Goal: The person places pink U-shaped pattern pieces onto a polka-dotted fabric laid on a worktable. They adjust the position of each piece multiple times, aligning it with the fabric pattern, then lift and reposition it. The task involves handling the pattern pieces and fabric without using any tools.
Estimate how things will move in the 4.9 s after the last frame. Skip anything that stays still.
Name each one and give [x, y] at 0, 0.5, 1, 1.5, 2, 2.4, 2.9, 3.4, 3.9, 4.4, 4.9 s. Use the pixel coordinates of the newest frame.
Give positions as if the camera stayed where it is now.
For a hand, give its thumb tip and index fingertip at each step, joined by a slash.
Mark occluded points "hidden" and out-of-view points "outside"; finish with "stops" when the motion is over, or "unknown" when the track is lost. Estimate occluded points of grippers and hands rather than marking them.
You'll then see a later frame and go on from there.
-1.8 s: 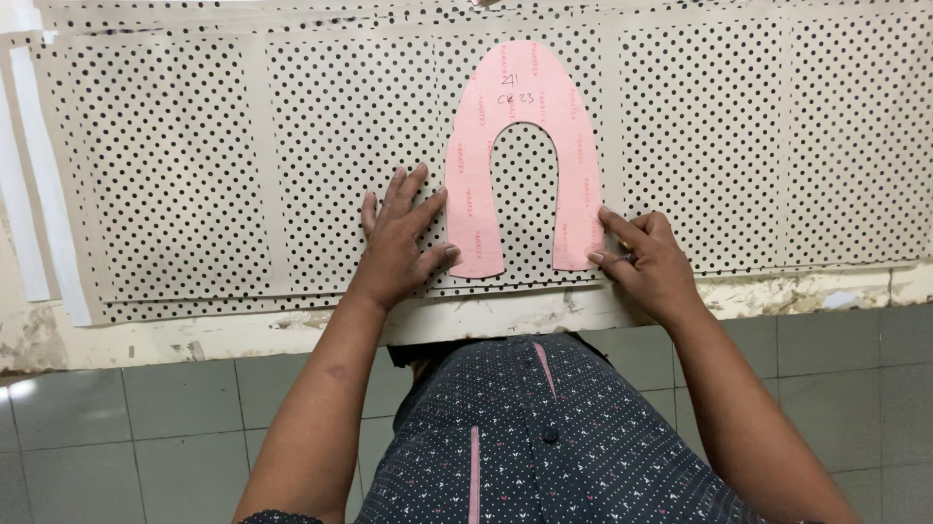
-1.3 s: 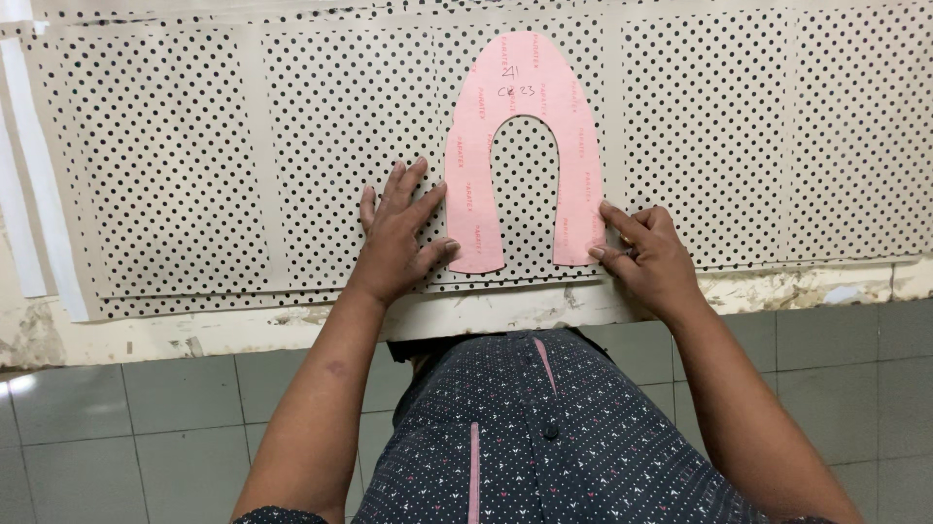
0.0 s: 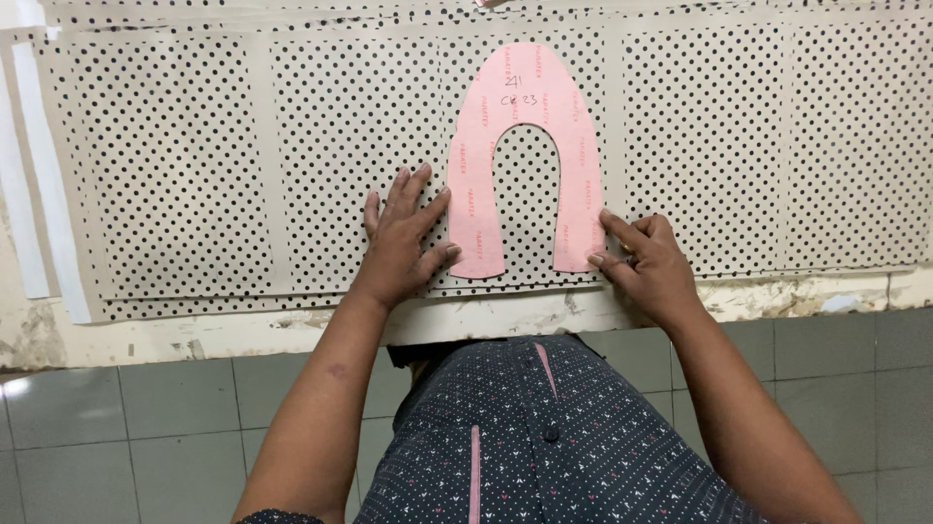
left hand: [456, 253]/[448, 196] [455, 249]/[445, 189] [454, 247]/[454, 191] [454, 242]/[453, 189] [454, 241]/[454, 187] [454, 238]/[455, 185] [453, 239]/[454, 187] [455, 240]/[456, 189] [455, 249]/[463, 220] stops

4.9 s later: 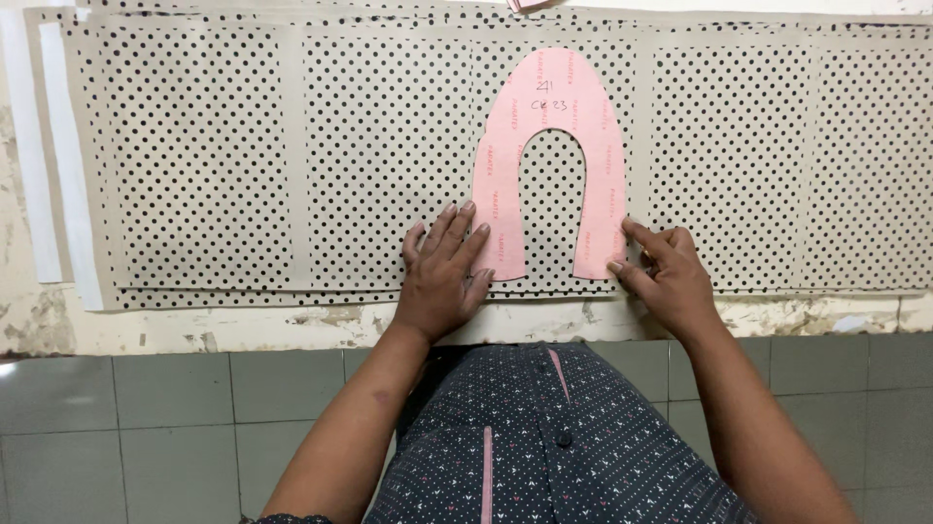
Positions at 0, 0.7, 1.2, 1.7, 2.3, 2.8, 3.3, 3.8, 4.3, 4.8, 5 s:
left hand: [486, 273]/[483, 231] [484, 270]/[478, 226] [473, 263]/[483, 226] [468, 260]/[482, 226] [469, 256]/[480, 230] [540, 245]/[506, 205] [574, 238]/[551, 204] [577, 250]/[569, 211] [579, 230]/[559, 192] [573, 232]/[543, 204] [590, 264]/[540, 231]
right hand: [613, 269]/[627, 227] [609, 266]/[625, 226] [610, 266]/[623, 225] [626, 259]/[622, 223] [613, 263]/[621, 224] [617, 205]/[613, 182] [461, 256]/[468, 248] [469, 251]/[474, 247] [480, 270]/[483, 253] [481, 252]/[481, 249] [484, 205]/[486, 201]

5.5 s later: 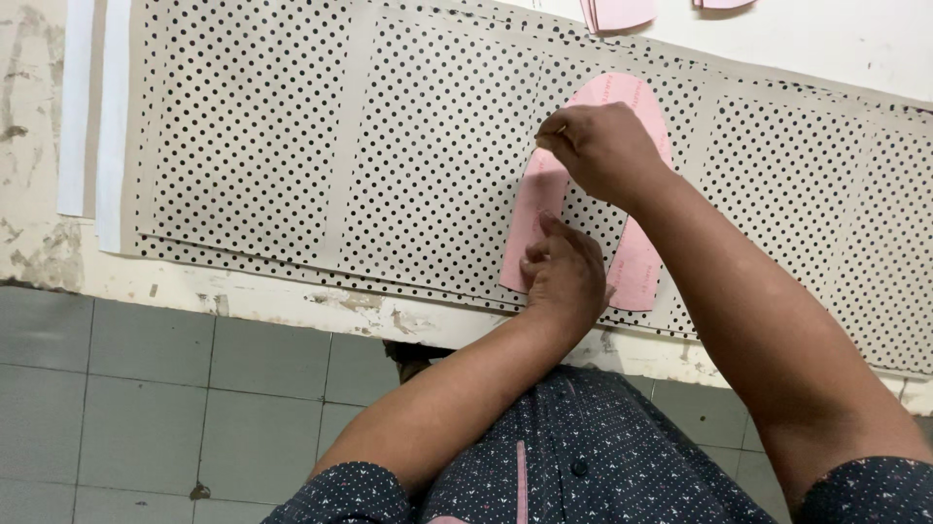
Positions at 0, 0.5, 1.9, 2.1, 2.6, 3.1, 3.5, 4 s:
left hand: [604, 284]/[565, 224] [601, 275]/[622, 227] stops
right hand: [543, 142]/[545, 139] [559, 110]/[564, 109] [678, 182]/[682, 180] [678, 224]/[678, 220] [663, 310]/[664, 306] [645, 325]/[647, 320] [640, 326]/[643, 318] [615, 323]/[616, 313]

